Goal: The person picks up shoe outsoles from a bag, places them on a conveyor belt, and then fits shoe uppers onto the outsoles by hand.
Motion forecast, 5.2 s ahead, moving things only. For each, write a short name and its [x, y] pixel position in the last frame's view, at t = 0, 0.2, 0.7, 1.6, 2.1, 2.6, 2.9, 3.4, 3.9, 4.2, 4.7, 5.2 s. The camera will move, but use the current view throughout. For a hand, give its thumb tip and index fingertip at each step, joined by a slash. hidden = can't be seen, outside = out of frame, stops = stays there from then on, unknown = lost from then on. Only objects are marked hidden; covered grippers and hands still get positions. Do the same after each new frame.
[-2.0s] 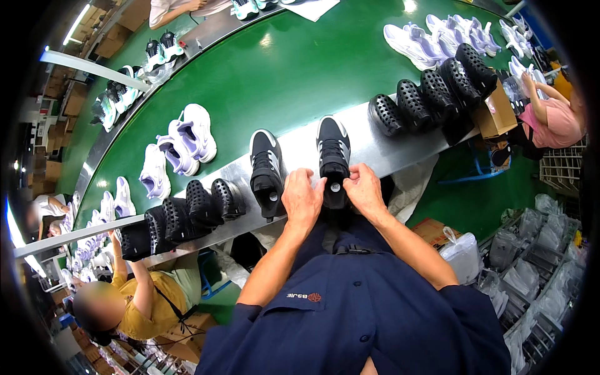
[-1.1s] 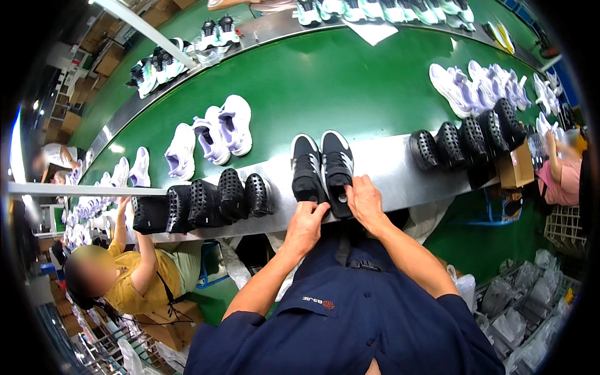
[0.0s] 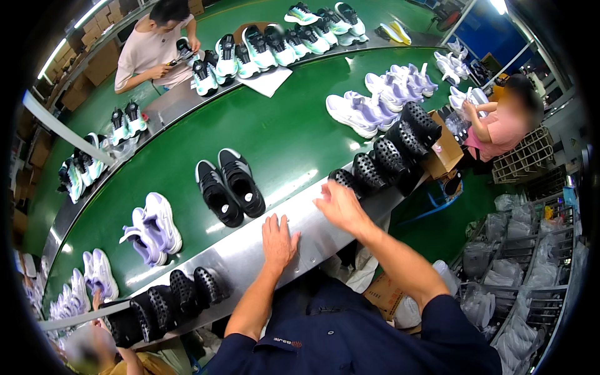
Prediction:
white and lavender sneaker: [350, 116] [350, 116] [357, 124] [275, 227] [280, 251] [284, 251] [284, 251] [284, 251] [284, 251] [284, 251] [276, 241] [284, 225]
white and lavender sneaker: [368, 111] [368, 111] [372, 115] [298, 207] [294, 220] [299, 225] [303, 221] [307, 221] [306, 220] [317, 215] [319, 212] [314, 216]
black perforated shoe insert: hidden hidden hidden hidden hidden hidden [388, 155] [388, 156] [321, 226] [321, 217] [324, 216] hidden
left hand: [295, 235]/[283, 218] [301, 239]/[286, 222] [302, 245]/[287, 229] [255, 228]/[250, 217] [291, 213]/[279, 205] [289, 200]/[285, 211] [307, 217]/[301, 211] [303, 211]/[300, 209] [315, 213]/[311, 216] [322, 225]/[309, 196] [308, 252]/[292, 239] [271, 262]/[261, 254]
right hand: [315, 200]/[324, 188] [333, 133]/[341, 131] [365, 121]/[374, 119] [302, 213]/[307, 207] [310, 232]/[316, 220] [309, 224]/[311, 216] [316, 223]/[317, 216] [391, 172]/[406, 166] [332, 237]/[342, 232] [330, 229]/[337, 213] [331, 220]/[334, 209] [333, 231]/[345, 225]

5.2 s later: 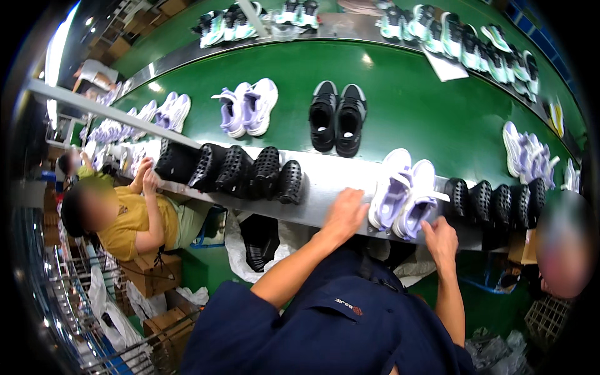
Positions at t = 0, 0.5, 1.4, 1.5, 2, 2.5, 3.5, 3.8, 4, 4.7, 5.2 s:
white and lavender sneaker: [390, 189] [390, 189] [390, 189] [390, 189] [391, 187] [380, 184] [377, 179] [389, 184] [389, 182] [373, 121] [373, 121]
white and lavender sneaker: [416, 200] [416, 197] [420, 199] [420, 199] [420, 199] [420, 199] [418, 197] [410, 194] [407, 193] [401, 127] [401, 127]
black perforated shoe insert: hidden hidden hidden hidden hidden hidden [422, 207] [412, 203] [409, 202] [406, 124] [406, 124]
black perforated shoe insert: [233, 169] [229, 171] [379, 227] [383, 228] [394, 194] [384, 189] [378, 182] [392, 189] [391, 190] [378, 118] [378, 118]
white and lavender sneaker: [513, 148] [513, 148] [513, 148] [513, 148] [513, 148] [513, 148] [513, 148] [513, 148] [513, 148] [513, 148] [501, 140]
left hand: [361, 204]/[358, 191] [227, 183]/[210, 179] [380, 202]/[379, 194] [381, 199]/[376, 188] [385, 184]/[387, 178] [375, 190]/[374, 171] [364, 195]/[360, 177] [371, 209]/[378, 193] [387, 235]/[390, 216] [403, 188]/[408, 166] [395, 215]/[401, 195]
right hand: [423, 223]/[433, 227] [393, 226]/[398, 229] [374, 246]/[395, 242] [381, 243]/[399, 245] [385, 207]/[391, 199] [388, 200]/[403, 191] [416, 215]/[429, 214] [410, 218]/[417, 212] [408, 216]/[414, 210] [415, 253]/[416, 249] [502, 151]/[504, 157]

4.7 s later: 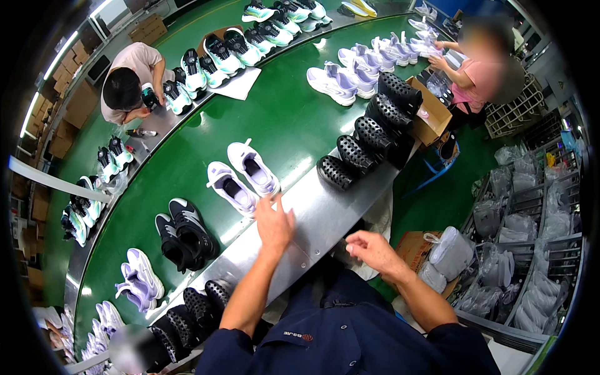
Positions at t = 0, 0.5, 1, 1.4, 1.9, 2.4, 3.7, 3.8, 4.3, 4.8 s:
white and lavender sneaker: [330, 86] [324, 85] [327, 93] [262, 98] [289, 244] [274, 241] stops
white and lavender sneaker: [350, 81] [343, 76] [343, 83] [277, 78] [307, 224] [297, 222] [311, 217] [308, 218] [311, 212] [311, 210]
black perforated shoe insert: hidden hidden hidden hidden hidden [374, 131] [373, 132] [371, 134] [322, 214] [318, 210]
left hand: [292, 213]/[278, 196] [310, 232]/[297, 216] [315, 238]/[302, 222] [313, 232]/[301, 215] [256, 250]/[247, 243] [307, 223]/[295, 215] [304, 202]/[303, 207] [301, 201]/[300, 206] [321, 204]/[318, 205] [316, 219]/[293, 203]
right hand: [348, 245]/[347, 239] [334, 91]/[341, 92] [340, 90]/[347, 89] [273, 87]/[280, 91] [318, 236]/[329, 232] [319, 225]/[322, 216] [377, 147]/[392, 137] [377, 157]/[390, 152] [325, 223]/[330, 217] [326, 213]/[330, 202]

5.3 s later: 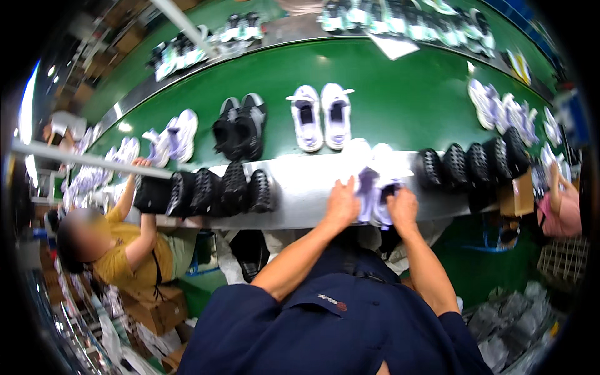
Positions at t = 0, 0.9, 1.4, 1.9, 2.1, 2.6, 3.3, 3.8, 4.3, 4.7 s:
white and lavender sneaker: [358, 178] [358, 176] [358, 176] [359, 177] [351, 184] [350, 183] [350, 187] [356, 190] [350, 184] [348, 183]
black perforated shoe insert: hidden [284, 182] [353, 221] [370, 191] [357, 190] [357, 189] hidden hidden hidden hidden
left hand: [355, 200]/[346, 178] [286, 215]/[269, 201] [357, 200]/[357, 191] [364, 175]/[362, 170] [354, 178]/[355, 175] [351, 198]/[340, 174] [338, 190]/[335, 177] [342, 191]/[352, 185] [351, 200]/[351, 195] [350, 205]/[353, 196]
right hand: [390, 197]/[399, 191] [340, 204]/[337, 200] [357, 233]/[370, 229] [374, 204]/[386, 203] [365, 202]/[369, 192] [365, 197]/[376, 186] [358, 189]/[349, 180] [372, 177]/[366, 176] [374, 177]/[367, 182] [363, 177]/[362, 182]

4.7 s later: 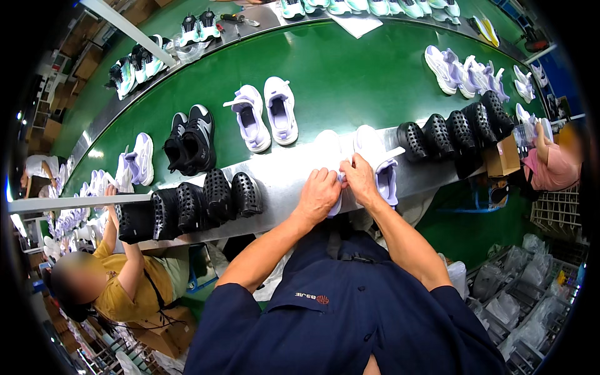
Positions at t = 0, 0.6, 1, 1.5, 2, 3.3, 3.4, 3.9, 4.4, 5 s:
white and lavender sneaker: [329, 171] [333, 183] [334, 186] [335, 189] [323, 179] [323, 163] stops
left hand: [335, 193]/[337, 183] [309, 208]/[306, 183] [297, 193]/[315, 166] [311, 193]/[331, 170] [300, 194]/[298, 172] [366, 187]/[363, 180] [367, 179]/[365, 172] [358, 179]/[358, 177] [365, 182]/[355, 184] [355, 180]/[344, 183]
right hand: [344, 162]/[344, 167] [344, 197]/[344, 193] [349, 208]/[349, 204] [343, 203]/[348, 204] [338, 169]/[345, 164] [362, 187]/[370, 191] [361, 186]/[365, 195] [359, 189]/[356, 199] [354, 190]/[357, 193] [361, 190]/[361, 194]

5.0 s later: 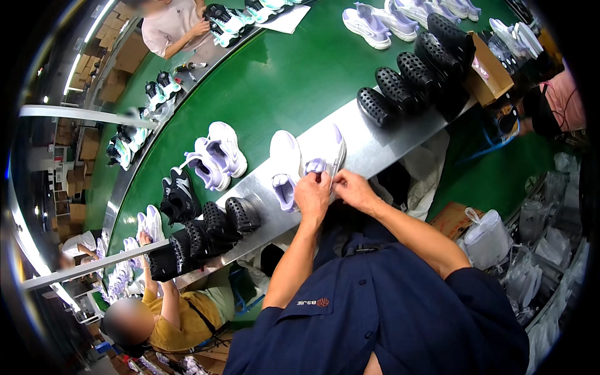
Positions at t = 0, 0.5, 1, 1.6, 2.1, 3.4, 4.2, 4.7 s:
white and lavender sneaker: [286, 172] [286, 172] [286, 172] [286, 172] [289, 168] [262, 119] [256, 129] [256, 129]
white and lavender sneaker: [323, 159] [325, 175] [327, 172] [330, 164] [327, 165] [278, 104] [273, 113] [273, 113]
pair of white and lavender sneakers: [377, 25] [377, 25] [377, 25] [377, 25] [377, 25] [377, 25] [348, 38] [279, 95]
left hand: [323, 173]/[317, 178] [319, 176]/[319, 183] [317, 177]/[320, 185] [327, 184]/[322, 185] [314, 193]/[308, 185] [306, 180]/[295, 168] [306, 190]/[295, 177] [304, 183]/[293, 171]
right hand: [336, 179]/[339, 182] [321, 153]/[327, 160] [333, 172]/[336, 178] [346, 175]/[351, 174] [333, 182]/[343, 174] [278, 136]/[277, 129] [357, 43]/[369, 38] [316, 95]/[324, 95]

